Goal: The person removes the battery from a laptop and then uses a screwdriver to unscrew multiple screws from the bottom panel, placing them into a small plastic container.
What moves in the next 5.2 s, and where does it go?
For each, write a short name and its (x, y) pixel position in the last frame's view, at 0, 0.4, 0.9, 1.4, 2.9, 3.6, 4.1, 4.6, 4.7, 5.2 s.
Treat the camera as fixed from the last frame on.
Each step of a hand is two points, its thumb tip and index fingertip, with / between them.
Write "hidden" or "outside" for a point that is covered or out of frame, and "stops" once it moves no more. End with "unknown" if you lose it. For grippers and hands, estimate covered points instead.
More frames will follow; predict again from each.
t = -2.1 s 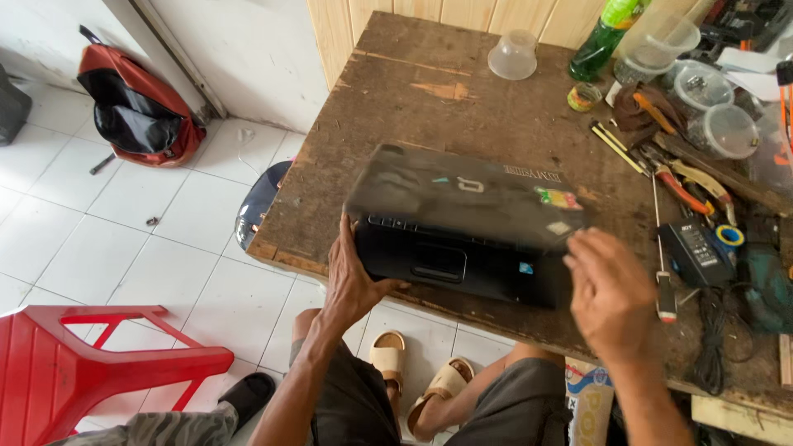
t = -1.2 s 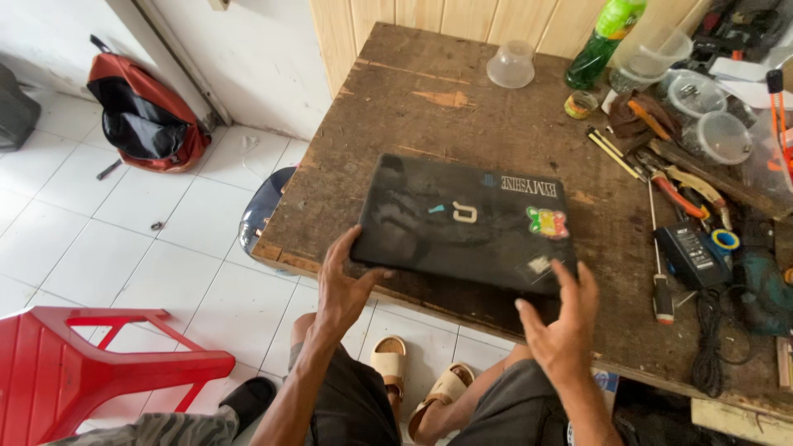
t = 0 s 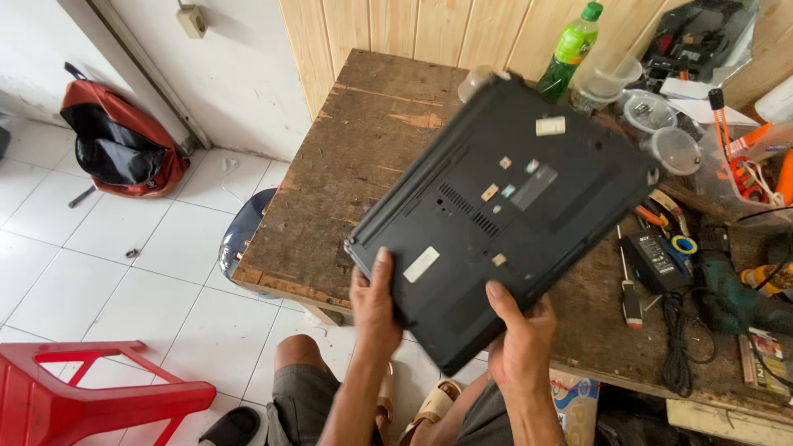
black laptop: (498, 217) (446, 247) (437, 246) stops
long black laptop battery: (421, 167) (431, 186) (436, 194) stops
orange screwdriver bit holder: hidden hidden hidden (780, 273) (662, 266) (575, 268) stops
left hand: (382, 244)/(384, 256) (367, 213)/(360, 224) (376, 205)/(358, 223) (372, 219)/(348, 208) (361, 247)/(347, 226) (362, 253)/(346, 230) (413, 231)/(400, 205) (412, 230)/(409, 206) (413, 231)/(409, 206) (409, 221)/(399, 207)
right hand: (481, 280)/(506, 270) (564, 265)/(547, 268) (533, 287)/(531, 285) (531, 275)/(541, 282) (668, 263)/(698, 240) (594, 258)/(620, 239) (457, 227)/(470, 208) (451, 227)/(460, 210) stops

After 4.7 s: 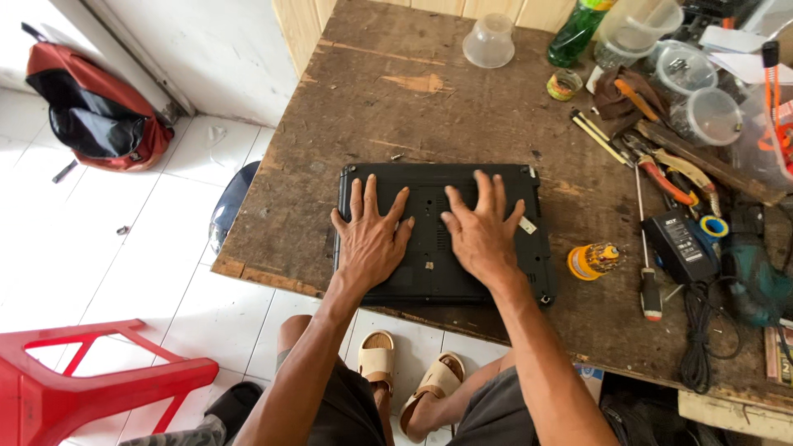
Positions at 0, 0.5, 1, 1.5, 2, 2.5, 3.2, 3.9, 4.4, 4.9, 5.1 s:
left hand: (412, 220)/(407, 191) (408, 209)/(397, 192) (401, 207)/(352, 165) (395, 205)/(355, 169) (395, 189)/(393, 168) (394, 184)/(386, 166) (395, 182)/(387, 166) (466, 189)/(434, 169) (412, 190)/(398, 154) (402, 212)/(404, 193) (399, 213)/(405, 193)
right hand: (449, 213)/(456, 192) (450, 210)/(461, 191) (405, 181)/(428, 175) (410, 183)/(424, 180) (408, 186)/(421, 182) (472, 210)/(472, 194) (473, 208)/(469, 194) (496, 203)/(487, 192) (483, 204)/(479, 195) stops

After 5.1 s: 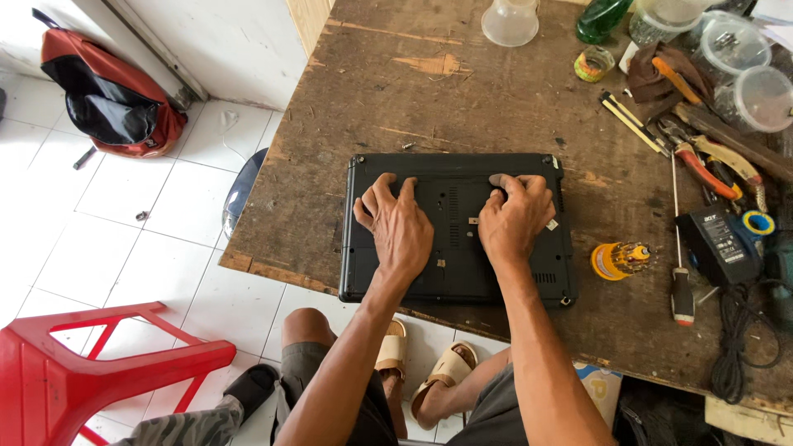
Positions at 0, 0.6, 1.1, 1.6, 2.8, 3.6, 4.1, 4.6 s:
long black laptop battery: (454, 164) (454, 164) (454, 164) (459, 166) (503, 106) (517, 101) stops
left hand: (407, 207)/(412, 185) (407, 199)/(417, 183) (411, 198)/(422, 184) (415, 198)/(421, 185) (417, 200)/(424, 192) (427, 301)/(424, 263) stops
right hand: (498, 195)/(492, 186) (491, 196)/(491, 186) (483, 194)/(492, 187) (466, 174)/(468, 149) (515, 108)/(518, 91) (589, 325)/(593, 305) (653, 302)/(680, 284) (672, 238)/(677, 238)

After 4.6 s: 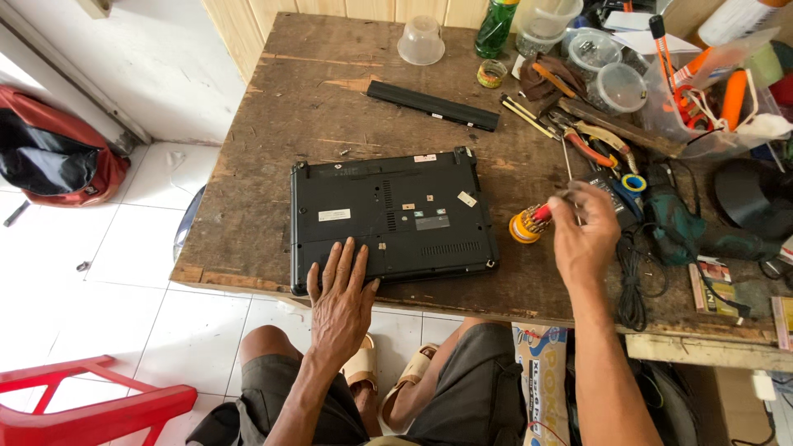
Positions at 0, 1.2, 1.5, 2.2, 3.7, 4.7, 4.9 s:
small red and yellow screwdriver: (545, 212) (376, 185) (375, 182) (364, 184) (355, 174) (363, 174) (362, 178)
left hand: (377, 283)/(366, 249) (366, 237)/(349, 210) (366, 236)/(349, 210) (364, 236)/(348, 210) (379, 214)/(357, 173) (378, 214)/(350, 168) (376, 213)/(347, 167)
right hand: (558, 195)/(562, 195) (388, 182)/(390, 163) (383, 183)/(385, 163) (371, 188)/(368, 169) (366, 185)/(366, 166) (371, 183)/(371, 166) (367, 189)/(372, 166)

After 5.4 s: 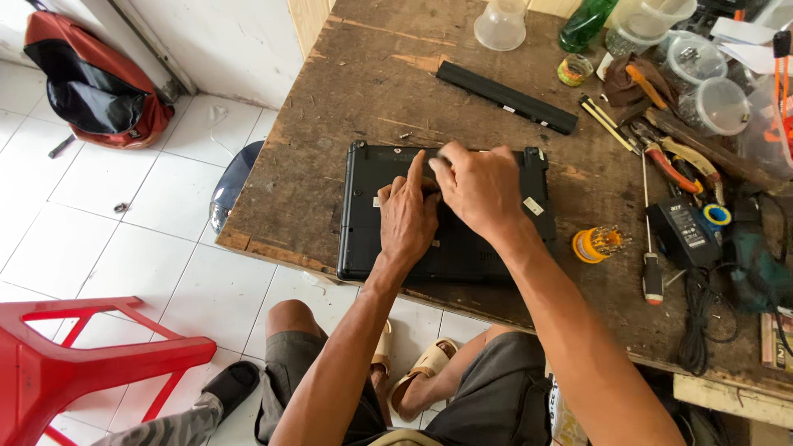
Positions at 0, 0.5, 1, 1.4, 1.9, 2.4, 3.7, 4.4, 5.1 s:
small red and yellow screwdriver: (451, 172) (457, 174) (582, 158) (606, 208) stops
small clear plastic container: (501, 25) (501, 25) (501, 25) (501, 25) (504, 24) (512, 10) (458, 226) (484, 228) (418, 294)
round clear plastic lid: hidden hidden hidden hidden hidden (509, 13) (457, 221) (485, 224) (428, 288)
left hand: (433, 197)/(423, 151) (435, 197)/(426, 152) (438, 195)/(440, 170) (439, 191)/(440, 179) (438, 190)/(441, 178) (439, 195)/(439, 180) (295, 192)/(283, 178) (377, 192)/(372, 174) (430, 336)/(411, 250)
right hand: (435, 169)/(447, 158) (458, 180)/(446, 160) (588, 156)/(588, 139) (596, 172)/(596, 158) (500, 44)/(522, 3) outside (468, 205)/(470, 193) (499, 204)/(497, 201) (431, 265)/(422, 254)

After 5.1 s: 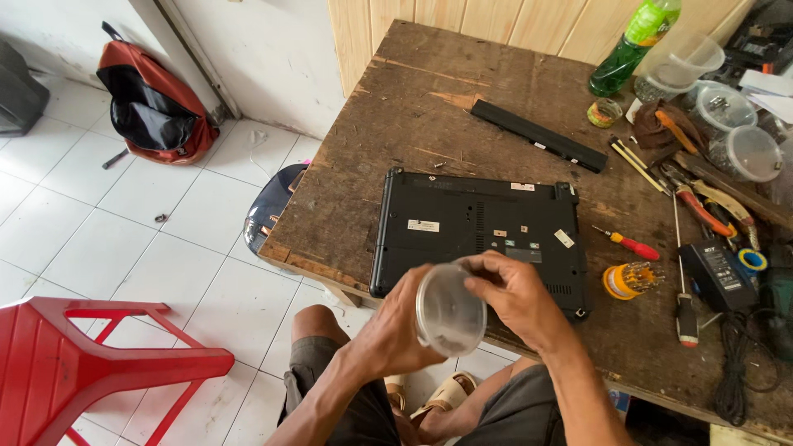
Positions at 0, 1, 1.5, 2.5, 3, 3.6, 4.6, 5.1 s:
small clear plastic container: (446, 311) (329, 222) stops
round clear plastic lid: (454, 308) (524, 241) (524, 241) (529, 239) (578, 185) stops
long screwdriver with black and white handle: (685, 311) (685, 311) (685, 311) (685, 311) (685, 311) (685, 311) (638, 234) (604, 177)
left hand: (456, 353)/(441, 268) (363, 247)/(305, 216) (366, 246)/(287, 215) (359, 260)/(289, 231) (417, 298)/(412, 263) (458, 310)/(450, 254) (454, 309)/(464, 281) (455, 236)/(460, 202)
right hand: (460, 284)/(450, 274) (465, 226)/(467, 212) (417, 224)/(413, 219) (505, 254)/(529, 209) (580, 198)/(614, 158) (686, 250)/(694, 233) unknown

